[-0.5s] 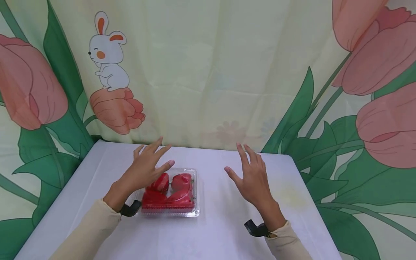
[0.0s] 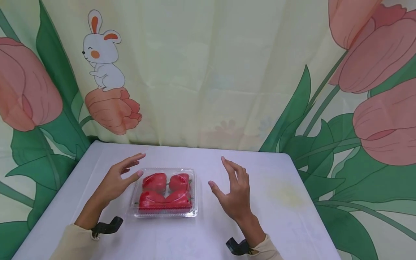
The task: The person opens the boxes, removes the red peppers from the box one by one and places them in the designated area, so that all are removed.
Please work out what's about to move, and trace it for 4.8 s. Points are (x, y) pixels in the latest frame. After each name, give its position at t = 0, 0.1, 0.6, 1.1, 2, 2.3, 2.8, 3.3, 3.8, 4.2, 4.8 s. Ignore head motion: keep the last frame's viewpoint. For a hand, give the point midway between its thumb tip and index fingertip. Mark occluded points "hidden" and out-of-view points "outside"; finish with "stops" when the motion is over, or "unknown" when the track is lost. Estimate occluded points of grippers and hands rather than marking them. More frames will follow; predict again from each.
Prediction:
clear plastic clamshell box lid: (165, 191) (165, 191) (165, 191) (165, 191) (165, 191) (164, 191) (164, 189) (164, 188) (163, 187) (162, 186) (163, 183)
left hand: (146, 164) (141, 166) (134, 178) (134, 182) (134, 185) (134, 185) (133, 185) (134, 187) stops
right hand: (218, 171) (214, 175) (187, 200) (158, 219) (157, 217) (157, 216) (157, 215) (156, 213) (157, 211) (157, 209) (159, 204)

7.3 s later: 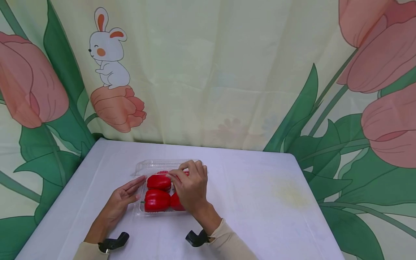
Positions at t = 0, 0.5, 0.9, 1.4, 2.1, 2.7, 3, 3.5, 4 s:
clear plastic clamshell box lid: (169, 167) (169, 161) (170, 158) (170, 155) (169, 153) (169, 151) (170, 150) (171, 148) (171, 146)
right hand: (170, 172) (181, 162) (188, 156) (197, 151) (205, 145) (204, 145) (203, 146) (202, 147) (201, 151)

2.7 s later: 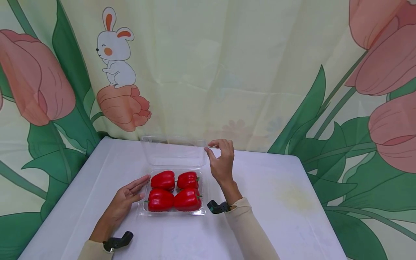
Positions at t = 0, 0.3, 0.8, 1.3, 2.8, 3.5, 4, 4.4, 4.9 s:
right hand: (208, 146) (208, 146) (206, 147) (205, 152) (206, 160) (206, 156) (198, 170) (191, 188) (186, 199)

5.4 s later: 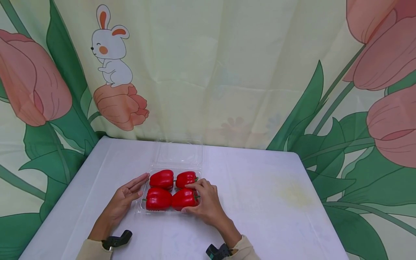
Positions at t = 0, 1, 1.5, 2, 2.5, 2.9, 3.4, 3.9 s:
red bell pepper: (185, 199) (185, 198) (185, 196) (184, 196) (185, 193) (188, 189) (195, 183) (203, 177)
right hand: (185, 198) (186, 197) (188, 194) (187, 194) (189, 191) (192, 188) (199, 181) (206, 177)

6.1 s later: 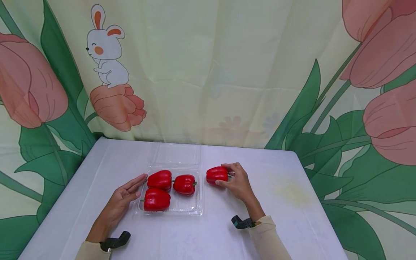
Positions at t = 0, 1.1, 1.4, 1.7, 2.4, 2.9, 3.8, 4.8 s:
right hand: (221, 174) (221, 172) (220, 169) (217, 168) (205, 175) (197, 178) (187, 182) (184, 185)

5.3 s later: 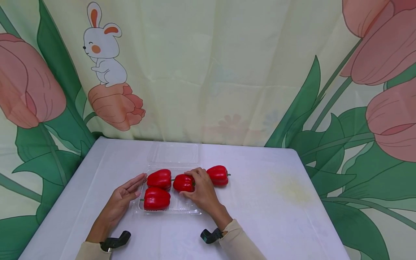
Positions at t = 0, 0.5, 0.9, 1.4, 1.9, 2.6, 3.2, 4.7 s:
red bell pepper: (184, 183) (184, 183) (183, 182) (186, 181) (194, 179) (210, 184) (217, 195) (215, 200)
right hand: (184, 184) (184, 185) (184, 184) (187, 181) (196, 180) (212, 185) (219, 195) (212, 196)

